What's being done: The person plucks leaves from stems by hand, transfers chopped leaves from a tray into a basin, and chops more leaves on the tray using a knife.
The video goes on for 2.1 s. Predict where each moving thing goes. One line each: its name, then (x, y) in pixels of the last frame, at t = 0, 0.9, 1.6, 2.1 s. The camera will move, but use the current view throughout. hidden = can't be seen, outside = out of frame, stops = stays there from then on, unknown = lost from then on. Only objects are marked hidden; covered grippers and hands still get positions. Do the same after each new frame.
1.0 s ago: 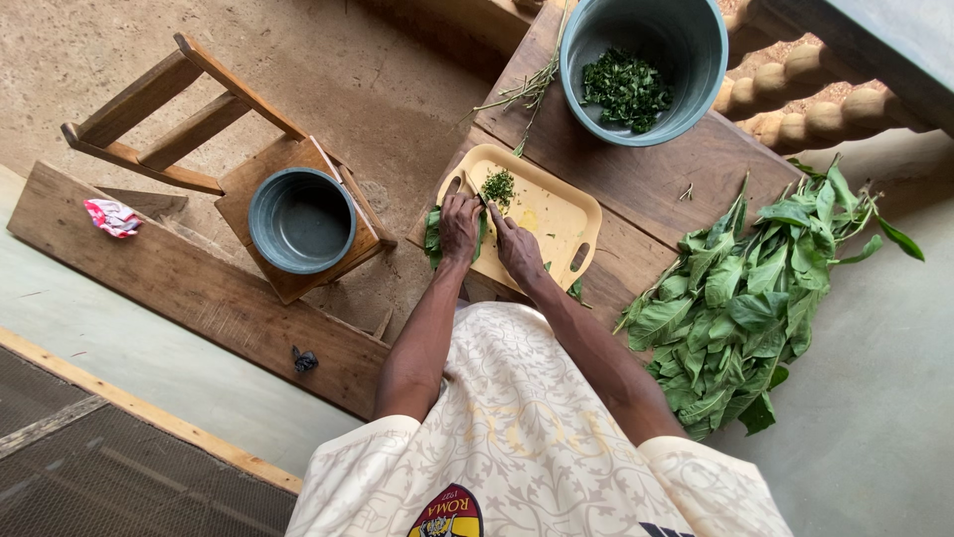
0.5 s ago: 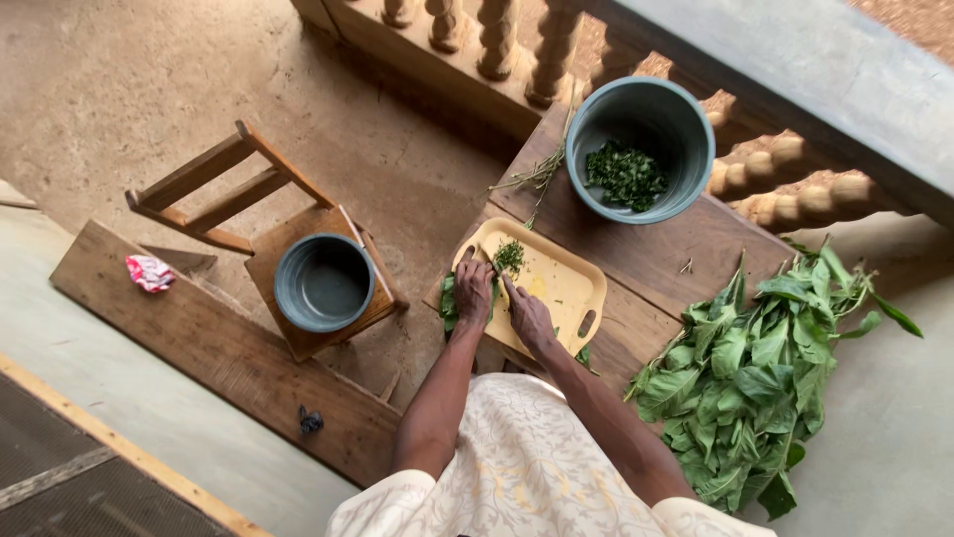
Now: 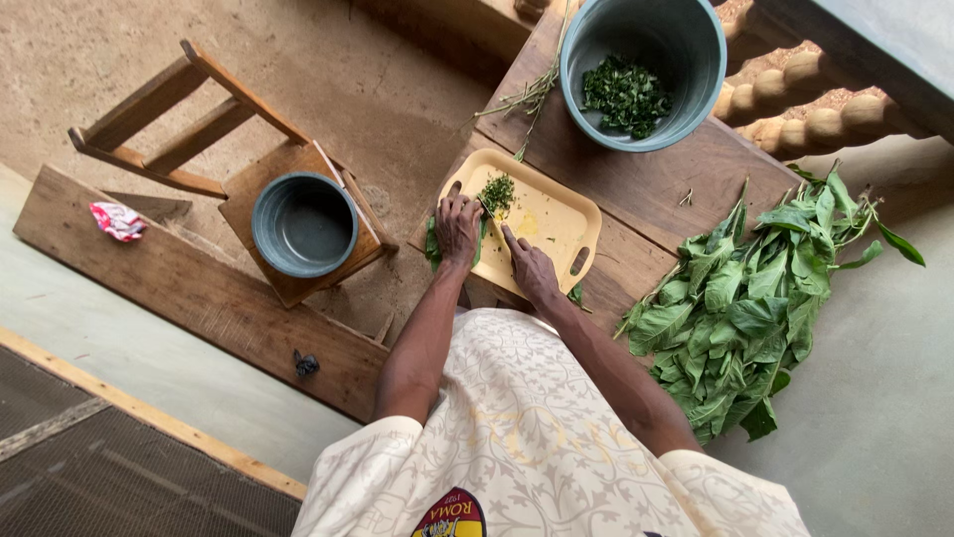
kitchen knife: (496, 221) (484, 202) (495, 219) (496, 212)

